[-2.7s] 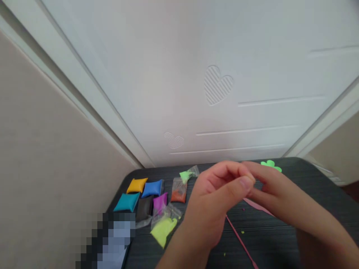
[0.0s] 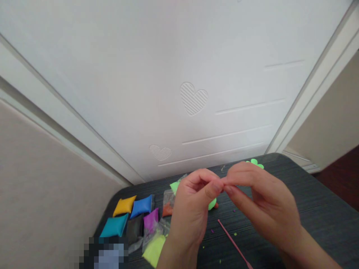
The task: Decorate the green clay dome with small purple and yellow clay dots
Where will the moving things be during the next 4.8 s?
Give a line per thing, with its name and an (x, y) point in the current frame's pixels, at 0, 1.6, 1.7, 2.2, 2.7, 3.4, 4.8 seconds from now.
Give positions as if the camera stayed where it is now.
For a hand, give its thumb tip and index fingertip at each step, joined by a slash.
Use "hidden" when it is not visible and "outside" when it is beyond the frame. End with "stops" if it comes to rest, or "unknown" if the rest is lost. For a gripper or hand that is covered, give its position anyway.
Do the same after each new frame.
left hand: (222, 178)/(221, 186) (71, 202)/(84, 217) (71, 201)/(83, 217) (77, 198)/(94, 209) (85, 192)/(105, 201) (105, 185)/(120, 196) (217, 242)/(221, 236)
right hand: (226, 186)/(221, 182) (215, 252)/(211, 237) unknown

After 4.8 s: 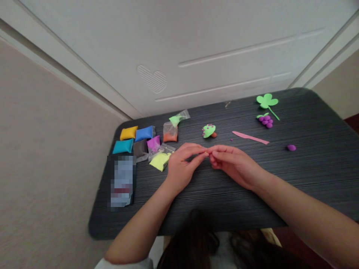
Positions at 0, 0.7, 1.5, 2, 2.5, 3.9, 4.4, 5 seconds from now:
clear bag of pale yellow clay: (161, 158) (161, 158) (161, 158) (161, 158) (161, 158) (164, 160) (190, 167) (199, 148)
left hand: (206, 156)/(209, 151) (199, 155)/(197, 156) (195, 152)/(195, 158) (195, 151)/(195, 157) (189, 141)/(187, 135) (164, 169)/(160, 161) (174, 185)/(175, 172) (190, 169)/(190, 161)
right hand: (212, 154)/(208, 154) (209, 156)/(204, 153) (210, 155)/(206, 152) (228, 134)/(226, 128) (231, 128)/(224, 127) (225, 133)/(219, 133) (206, 163)/(200, 166) (210, 159)/(211, 164)

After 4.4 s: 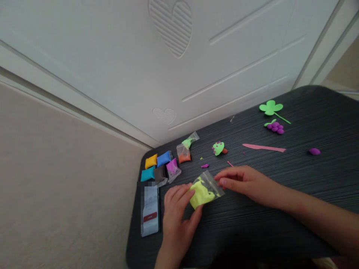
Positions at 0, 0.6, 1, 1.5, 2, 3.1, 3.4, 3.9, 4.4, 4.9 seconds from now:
clear bag of pale yellow clay: (204, 191) (209, 172) (205, 179) (207, 177) (209, 179) (208, 180) (211, 183) (212, 188) (211, 188) (208, 184)
left hand: (197, 207)/(195, 194) (208, 189)/(206, 182) (216, 196)/(219, 195) (215, 201)/(217, 192) (212, 194)/(216, 200) (217, 191)/(212, 176) (221, 195)/(216, 179) (225, 199)/(221, 181) (225, 200)/(220, 182) (223, 196)/(216, 177)
right hand: (222, 183)/(217, 185) (225, 178)/(228, 182) (225, 196)/(223, 196) (224, 201)/(222, 200) (224, 191)/(223, 192) (225, 179)/(222, 181) (224, 184)/(225, 190) (225, 188)/(225, 189) (224, 187)/(224, 189) (224, 176)/(224, 179)

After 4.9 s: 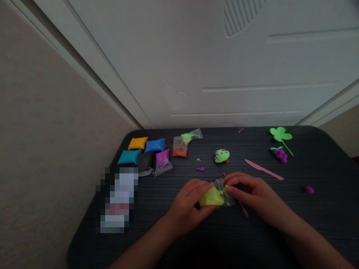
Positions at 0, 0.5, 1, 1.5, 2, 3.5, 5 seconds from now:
right hand: (227, 188)/(223, 191) (226, 193)/(223, 193) (225, 199)/(222, 202) (227, 195)/(224, 198) (228, 196)/(219, 195) (227, 203)/(222, 204) (235, 189)/(234, 187)

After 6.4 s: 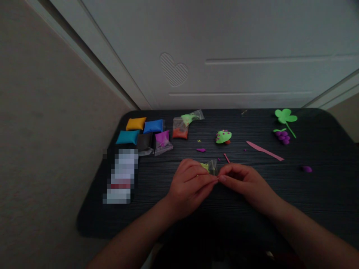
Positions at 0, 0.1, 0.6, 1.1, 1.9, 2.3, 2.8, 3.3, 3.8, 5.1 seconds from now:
tiny piece of yellow clay: (218, 178) (220, 176) (218, 178) hidden hidden hidden hidden hidden hidden (237, 153)
left hand: (212, 184)/(217, 181) (212, 183)/(216, 180) (215, 184)/(217, 180) (210, 183)/(218, 178) (209, 175)/(214, 173) (208, 176)/(213, 174) (209, 176)/(213, 174) (209, 176)/(213, 174) (209, 177)/(213, 175) (209, 174)/(210, 171)
right hand: (219, 179)/(221, 180) (224, 174)/(226, 175) (220, 179)/(220, 180) (219, 177)/(219, 180) (262, 147)/(266, 140) (264, 144)/(262, 136) (265, 147)/(263, 149) (256, 142)/(253, 145) (256, 144)/(256, 146) (242, 151)/(236, 149)

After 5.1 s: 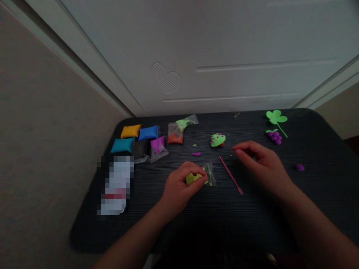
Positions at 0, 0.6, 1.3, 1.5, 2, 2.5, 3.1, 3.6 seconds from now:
clear bag of pale yellow clay: (200, 176) (200, 176) (205, 179) (206, 181) (206, 180) (209, 183) (207, 174) (211, 183)
left hand: (205, 178)/(206, 176) (210, 183)/(210, 172) (215, 193)/(211, 166) (217, 199)/(214, 169) (218, 197)/(214, 172) (221, 205)/(217, 170) (211, 182)/(207, 162) (208, 176)/(209, 177)
right hand: (236, 154)/(231, 152) (215, 181)/(210, 182) (221, 167)/(219, 167) (221, 167)/(218, 166) (223, 169)/(218, 166) (221, 188)/(212, 179) (217, 178)/(208, 172) (217, 176)/(215, 179)

